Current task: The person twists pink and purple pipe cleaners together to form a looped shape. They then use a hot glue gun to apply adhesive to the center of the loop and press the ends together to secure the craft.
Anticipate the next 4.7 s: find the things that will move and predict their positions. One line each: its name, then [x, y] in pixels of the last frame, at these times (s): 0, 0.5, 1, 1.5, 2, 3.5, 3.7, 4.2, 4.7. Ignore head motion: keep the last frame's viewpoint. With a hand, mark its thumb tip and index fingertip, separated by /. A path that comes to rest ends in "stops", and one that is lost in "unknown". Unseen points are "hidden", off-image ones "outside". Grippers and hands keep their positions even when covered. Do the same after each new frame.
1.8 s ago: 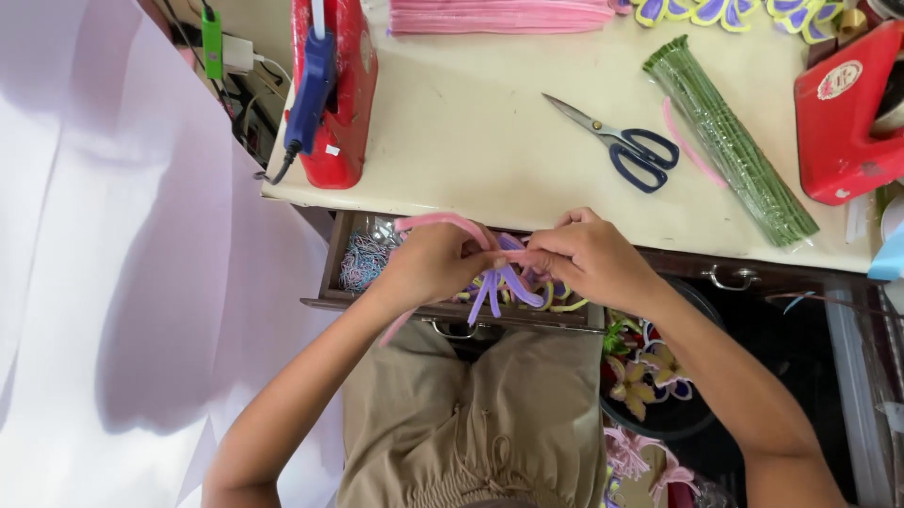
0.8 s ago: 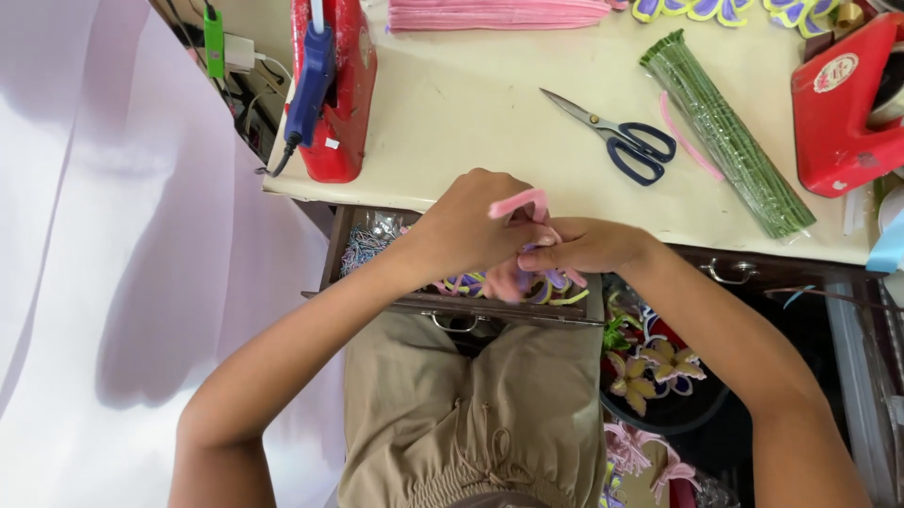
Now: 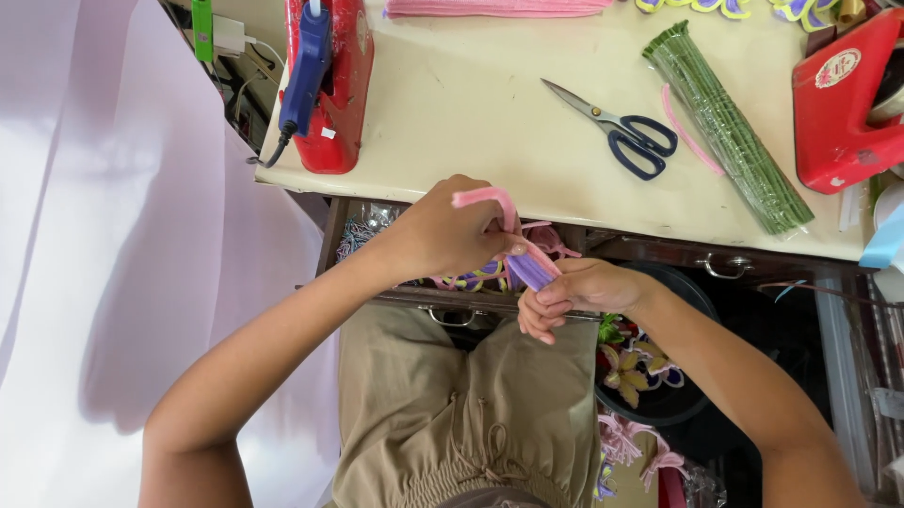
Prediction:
pink and purple pipe cleaner petal: [523, 251] [544, 258] [535, 235] [548, 255] [554, 257] [508, 177] [509, 173] [512, 174] [519, 174]
left hand: [512, 232]/[510, 235] [529, 241]/[537, 241] [508, 226]/[520, 217] [525, 246]/[539, 247] [528, 253]/[544, 252] [489, 187]/[501, 173] [494, 191]/[500, 176] [500, 189]/[501, 178] [503, 201]/[508, 184]
right hand: [536, 297]/[573, 309] [566, 310]/[600, 325] [545, 229]/[534, 256] [560, 252]/[547, 272] [566, 252]/[565, 288] [499, 168]/[501, 131] [525, 126]/[513, 96] [524, 189]/[506, 153] [537, 183]/[528, 170]

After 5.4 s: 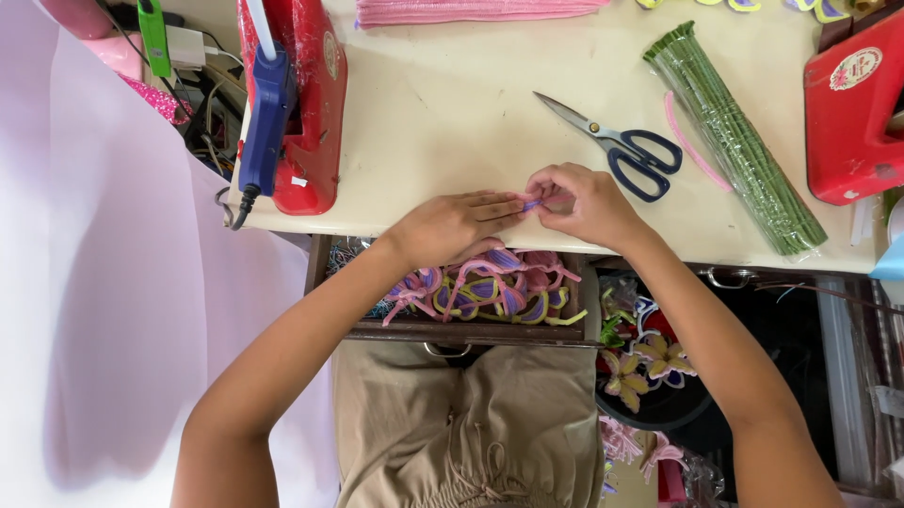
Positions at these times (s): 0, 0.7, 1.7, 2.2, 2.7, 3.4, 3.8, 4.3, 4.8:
pink and purple pipe cleaner petal: [525, 203] [526, 205] [524, 236] [522, 228] [528, 192] [544, 200] [532, 239] [515, 293] [543, 277]
left hand: [508, 245]/[526, 217] [509, 248]/[523, 217] [521, 235]/[523, 233] [507, 231]/[515, 231] [513, 196]/[506, 208] [517, 207]/[516, 213] [490, 269]/[509, 275] [513, 276]/[526, 295] [525, 282]/[523, 295]
right hand: [534, 213]/[529, 192] [540, 211]/[547, 205] [540, 233]/[546, 241] [535, 246]/[539, 248] [527, 218]/[522, 220] [549, 207]/[542, 225] [558, 202]/[555, 217] [539, 279]/[533, 288] [549, 275]/[549, 275]

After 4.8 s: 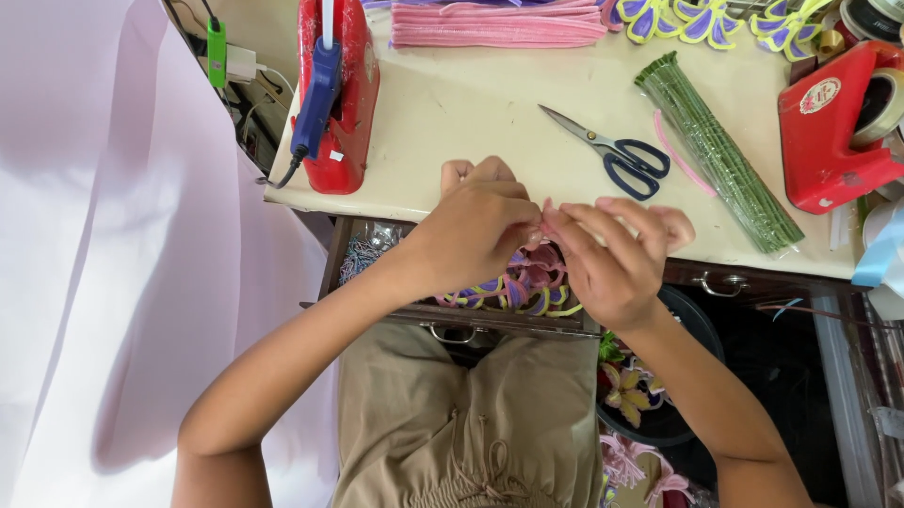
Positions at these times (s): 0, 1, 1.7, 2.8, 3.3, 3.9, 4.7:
pink and purple pipe cleaner petal: [544, 226] [557, 216] [520, 215] [543, 189] [530, 191] [532, 193] [538, 216]
left hand: [528, 231]/[527, 244] [541, 210]/[523, 213] [504, 214]/[501, 221] [544, 212]/[544, 236] [530, 209]/[529, 230] [528, 222]/[542, 223] [522, 216]/[540, 200]
right hand: [549, 223]/[549, 221] [549, 201]/[538, 231] [520, 219]/[515, 215] [536, 174]/[527, 170] [521, 190]/[523, 189] [516, 188]/[513, 194] [544, 225]/[555, 252]

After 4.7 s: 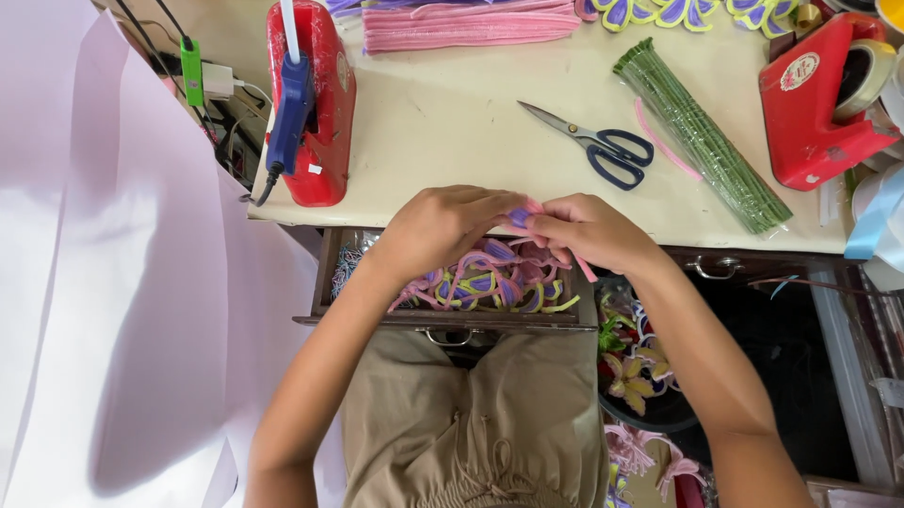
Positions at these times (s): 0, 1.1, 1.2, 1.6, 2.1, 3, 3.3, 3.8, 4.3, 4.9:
pink and purple pipe cleaner petal: [521, 217] [512, 208] [512, 207] [505, 188] [524, 203] [523, 198] [527, 187] [514, 202] [533, 204] [530, 228]
left hand: [505, 219]/[521, 202] [500, 193]/[514, 175] [502, 191]/[517, 177] [508, 172]/[530, 156] [519, 224]/[548, 186] [519, 169]/[532, 159] [539, 198]/[559, 192] [522, 202]/[549, 182] [520, 230]/[509, 203] [517, 257]/[506, 263]
right hand: [528, 226]/[542, 252] [518, 238]/[510, 265] [513, 239]/[505, 264] [514, 270]/[492, 263] [534, 228]/[528, 268] [521, 231]/[524, 277] [531, 218]/[528, 257] [512, 229]/[522, 272] [539, 210]/[532, 221] [535, 207]/[522, 211]

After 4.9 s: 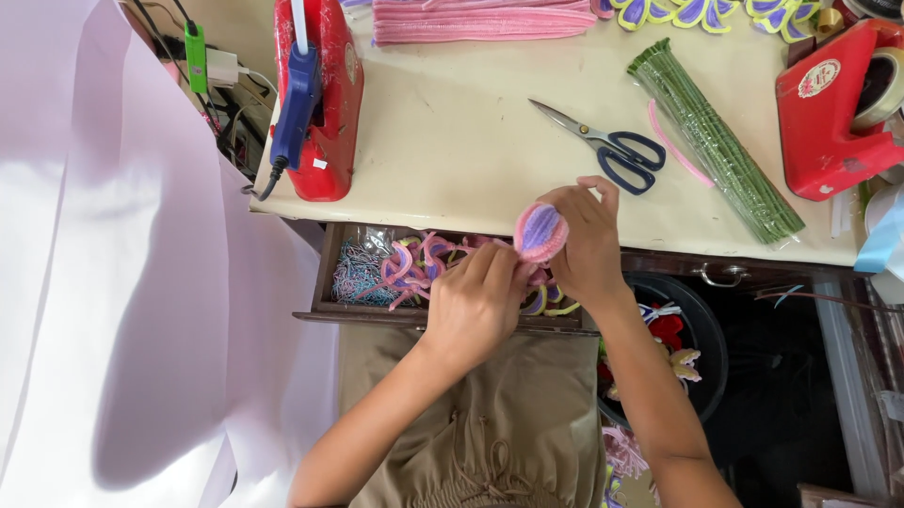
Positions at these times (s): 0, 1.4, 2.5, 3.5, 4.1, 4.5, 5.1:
pink and purple pipe cleaner petal: [540, 231] [483, 266] hidden hidden hidden hidden hidden
blue hot glue gun: [298, 100] [298, 100] [298, 100] [298, 100] [298, 100] [298, 100] [322, 58]
single purple pipe cleaner: hidden hidden hidden [514, 72] [493, 28] [491, 49] [491, 49]
dark-handled scissors: [597, 140] [597, 140] [597, 140] [606, 141] [619, 146] [610, 149] [610, 149]
left hand: [525, 261]/[514, 266] [450, 279]/[463, 251] [435, 45]/outside [498, 75]/[514, 66] [452, 85]/[460, 41] [484, 262]/[482, 221] [379, 364]/[385, 343]
right hand: [545, 210]/[531, 213] [508, 266]/[501, 261] [509, 98]/[511, 96] [590, 55]/[576, 56] [579, 53]/[592, 49] [349, 83]/[359, 101] [308, 64]/[327, 104]

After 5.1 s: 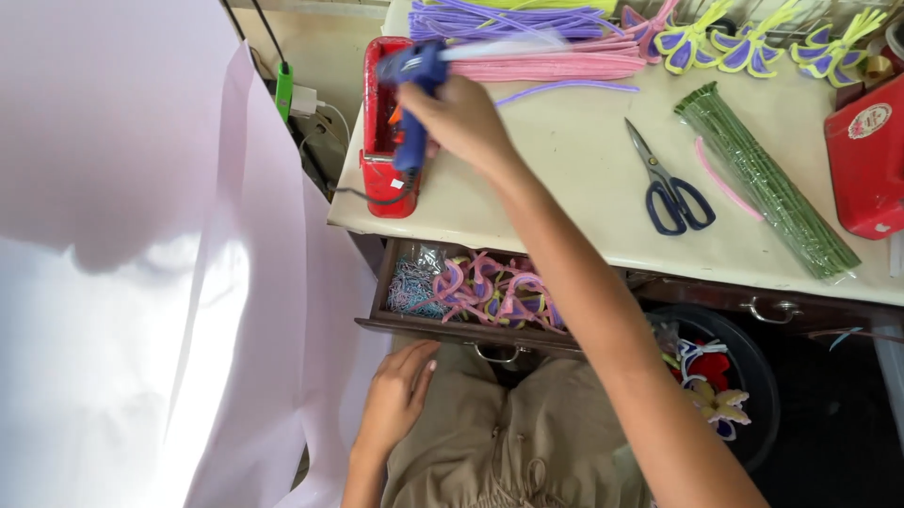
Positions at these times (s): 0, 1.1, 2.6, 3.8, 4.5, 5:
blue hot glue gun: [414, 87] [761, 281] [633, 300] [637, 280] [637, 292] [627, 298]
left hand: [432, 364]/[437, 346] [453, 289]/[466, 257] [508, 259]/[501, 246] [523, 257]/[510, 250] [512, 254]/[498, 245] [502, 248]/[490, 240]
right hand: [403, 92]/[412, 126] [767, 305]/[722, 299] [619, 322]/[594, 315] [649, 296]/[619, 298] [644, 313]/[626, 292] [630, 315]/[613, 293]

